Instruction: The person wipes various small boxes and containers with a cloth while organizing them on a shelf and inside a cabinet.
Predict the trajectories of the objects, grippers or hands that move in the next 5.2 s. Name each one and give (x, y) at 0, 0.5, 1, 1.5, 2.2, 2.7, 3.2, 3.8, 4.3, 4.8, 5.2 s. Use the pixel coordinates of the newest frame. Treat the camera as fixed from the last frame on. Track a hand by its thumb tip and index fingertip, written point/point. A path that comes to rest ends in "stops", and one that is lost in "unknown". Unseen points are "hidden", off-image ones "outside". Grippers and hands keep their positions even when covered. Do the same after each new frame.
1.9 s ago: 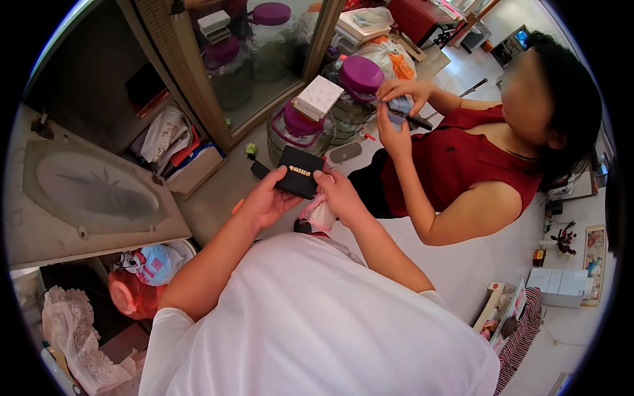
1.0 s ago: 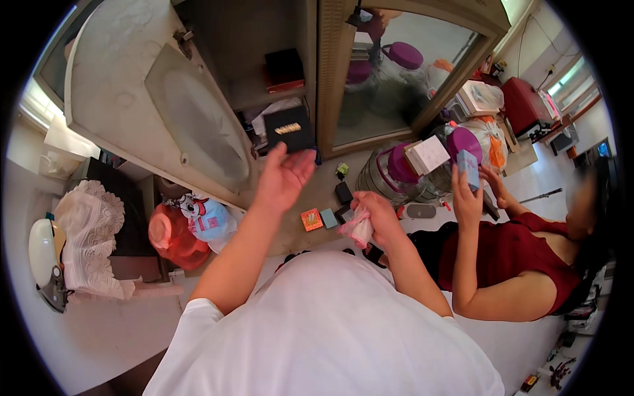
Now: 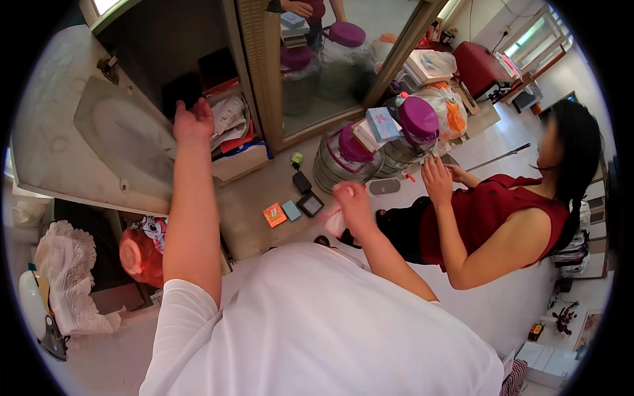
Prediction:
pink and white cloth: (335, 221) (359, 212) (319, 246) (315, 233) (315, 231) (303, 243) (320, 244) (354, 233) (357, 236) (365, 245) (369, 250)
black box with multicolored beads: hidden hidden hidden (308, 204) (310, 203) (298, 213) (305, 203) (322, 187) (329, 179) (358, 188) (378, 197)
black box lid with script lettering: hidden hidden hidden hidden (309, 201) (296, 210) (309, 200) (364, 184) (375, 196) (386, 213) (391, 221)
black-framed clear case: (310, 205) (310, 205) (310, 205) (315, 202) (283, 212) stops
left hand: (179, 99)/(190, 101) (235, 146)/(236, 146) (248, 244)/(249, 243) (234, 276)/(235, 274) (231, 277)/(231, 275) (254, 249)/(254, 245) (294, 204)/(307, 179) (300, 190)/(329, 163) (311, 174)/(336, 163) (345, 179)/(355, 181) (367, 191)/(372, 191)
right hand: (337, 185)/(337, 187) (357, 180)/(357, 183) (311, 227)/(314, 221) (314, 212)/(330, 204) (309, 213)/(324, 194) (294, 220)/(303, 216) (305, 216)/(325, 194) (368, 192)/(356, 188) (383, 198)/(365, 198) (394, 215)/(376, 212) (400, 223)/(380, 221)

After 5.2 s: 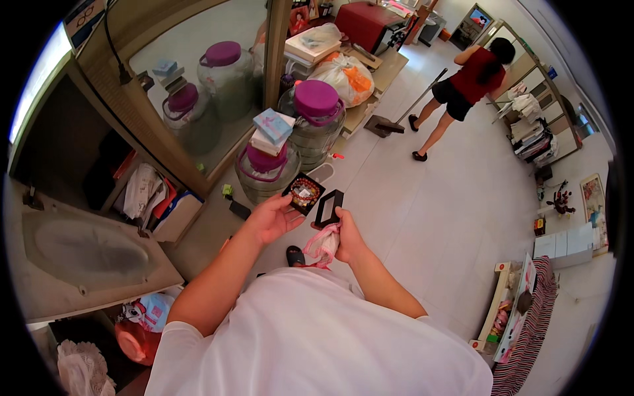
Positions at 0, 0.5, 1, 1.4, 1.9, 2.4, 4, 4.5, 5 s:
pink and white cloth: (322, 245) (331, 239) (353, 228) (360, 226) (352, 236) (296, 247) (262, 252) (257, 254) (265, 257)
black box with multicolored beads: (303, 193) (316, 172) (326, 106) (321, 98) stops
black box lid with script lettering: (329, 208) (339, 204) (363, 196) (367, 193) (338, 210) (276, 226) hidden hidden hidden
black box with orange beads: (240, 210) (240, 210) (240, 210) (240, 210) (240, 210) (240, 210) (231, 228) (231, 227) (235, 231)
black box lid with script lettering: (240, 209) (240, 209) (240, 209) (240, 209) (240, 209) (240, 209) (232, 222) (232, 219) (236, 224)
left hand: (289, 194)/(295, 190) (304, 180)/(302, 176) (320, 109)/(320, 111) (318, 105)/(315, 106) (258, 246)/(253, 245) (235, 261)/(219, 246) (245, 240)/(213, 225) (245, 238)/(213, 222) (242, 245)/(217, 223)
right hand: (338, 206)/(320, 213) (346, 201)/(330, 208) (369, 194)/(355, 200) (373, 193)/(360, 199) (340, 209)/(339, 218) (276, 233)/(285, 230) (238, 239)/(242, 205) (233, 238)/(244, 205) (234, 242)/(242, 217)

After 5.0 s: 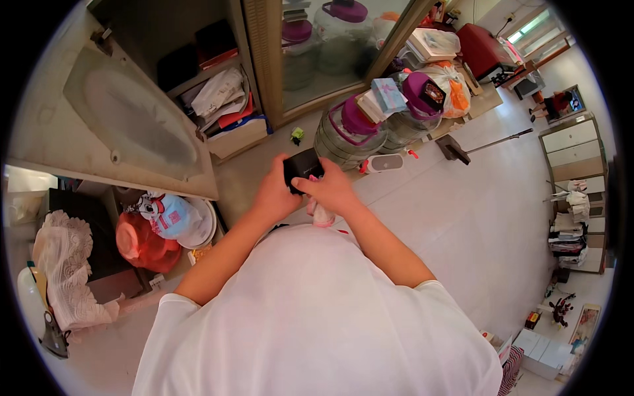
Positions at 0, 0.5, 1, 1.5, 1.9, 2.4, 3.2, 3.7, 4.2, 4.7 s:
pink and white cloth: (320, 211) (338, 195) (336, 201) (338, 216) (369, 227) (443, 200) (453, 186) (448, 182) (435, 204) (382, 215)
black box with orange beads: (302, 172) (290, 162) (287, 160) (300, 173) (349, 175) (447, 65) (418, 70) stops
black box lid with script lettering: (305, 166) (334, 151) (333, 157) (339, 171) (381, 186) (453, 172) (460, 159) (453, 155) (427, 178) (362, 190)
left hand: (302, 189)/(287, 157) (291, 183)/(273, 146) (292, 184)/(273, 144) (300, 193)/(287, 154) (344, 194)/(340, 152) (442, 78)/(433, 54) (406, 78)/(399, 61) (401, 73)/(398, 60) (405, 35)/(400, 23) (263, 172)/(255, 166)
right hand: (298, 182)/(314, 163) (336, 150)/(327, 152) (339, 153)/(324, 158) (346, 170)/(334, 174) (392, 188)/(373, 186) (462, 174)/(448, 167) (466, 160)/(454, 157) (460, 155)/(447, 153) (429, 179)/(421, 180) (362, 199)/(365, 192)

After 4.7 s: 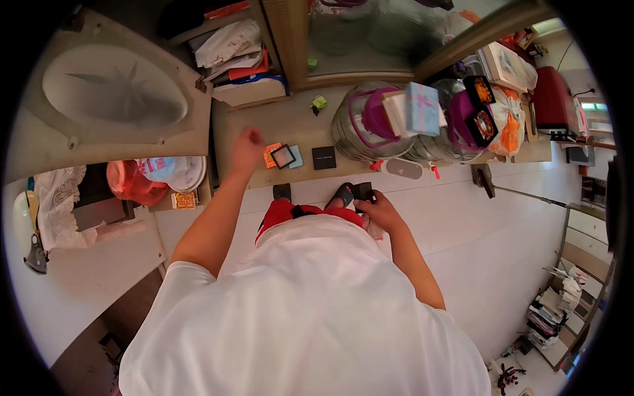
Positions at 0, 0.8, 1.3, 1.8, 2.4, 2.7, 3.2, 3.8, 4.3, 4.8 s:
pink and white cloth: (372, 227) (323, 193) (324, 192) (302, 194) (305, 175) (306, 175) (305, 162) (284, 133) (306, 150) (328, 128)
black box lid with script lettering: (363, 192) (328, 158) stops
orange patterned box: (271, 155) (271, 155) (278, 156) (269, 154) (290, 146) (290, 144) (270, 141) (273, 155) (288, 140) (294, 146)
black-framed clear case: (282, 156) (290, 154) (294, 144) stops
left hand: (265, 136)/(259, 127) (284, 163)/(281, 141) (274, 165)/(269, 142) (270, 168)/(261, 141) (271, 151)/(274, 135) (263, 156)/(265, 146) (268, 149)/(271, 145) (281, 165)/(287, 156) (289, 154)/(293, 151) (279, 140)/(291, 145)
right hand: (358, 202)/(367, 193) (316, 164)/(336, 166) (321, 166)/(350, 162) (291, 165)/(293, 162) (299, 146)/(296, 144) (299, 144)/(297, 143) (307, 136)/(302, 132) (275, 134)/(284, 122) (308, 136)/(308, 123) (323, 116)/(327, 106)

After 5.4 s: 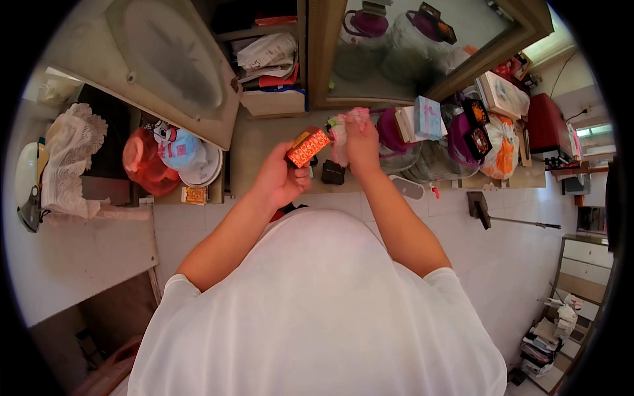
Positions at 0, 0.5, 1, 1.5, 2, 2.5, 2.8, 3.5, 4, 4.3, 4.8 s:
pink and white cloth: (345, 133) (324, 141) (328, 142) (322, 145) (322, 169) (249, 47) (242, 50) (335, 196) (301, 184) (301, 183) (318, 199)
orange patterned box: (308, 147) (317, 174) (307, 164) (298, 157) (282, 132) (214, 20) (222, 12) hidden hidden hidden hidden
black-framed clear case: (305, 159) (305, 159) (305, 159) (305, 159) (305, 159) (305, 159) (305, 159) (305, 159) (305, 158) (305, 158) (334, 174)
left hand: (293, 142)/(303, 148) (317, 168)/(317, 162) (309, 171)/(308, 153) (298, 158)/(301, 151) (273, 130)/(281, 142) (251, 167)/(256, 157) (235, 180)/(239, 169) (249, 183)/(252, 176) (260, 220)/(261, 215) (245, 224)/(246, 220) (230, 201)/(232, 196)
right hand: (348, 113)/(344, 111) (320, 137)/(320, 136) (322, 131)/(320, 134) (321, 132)/(321, 128) (311, 143)/(307, 148) (238, 23)/(239, 34) (234, 25)/(238, 22) (323, 177)/(327, 178) (295, 163)/(318, 162) (299, 163)/(314, 166) (321, 178)/(345, 183)

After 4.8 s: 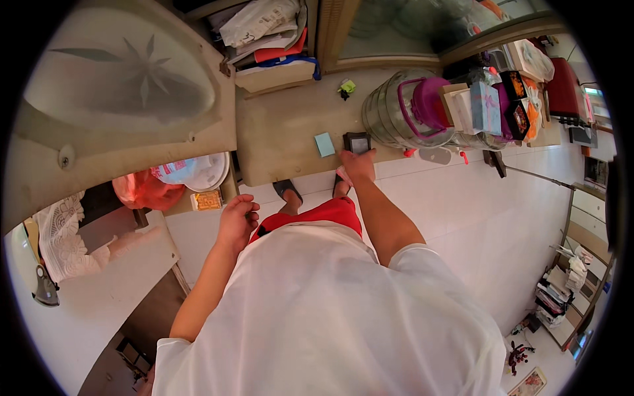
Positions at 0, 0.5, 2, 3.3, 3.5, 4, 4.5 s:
pink and white cloth: (344, 175) (345, 172) (343, 172) (392, 211) (403, 206) stops
black box lid with script lettering: (353, 142) (349, 139) (300, 125) (340, 153) (350, 144) stops
black-framed clear case: (359, 145) (357, 141) (335, 139) (387, 177) (398, 174) stops
left hand: (250, 203)/(251, 195) (256, 192)/(258, 186) (281, 135)/(293, 149) (335, 155)/(333, 161) (347, 145)/(345, 156) (329, 153)/(314, 155) (324, 140)/(326, 146)
right hand: (345, 152)/(371, 153) (344, 149)/(360, 148) (334, 161)/(345, 112) (385, 192)/(398, 171) (396, 192)/(409, 165) (395, 187)/(400, 163) (397, 184)/(399, 167)

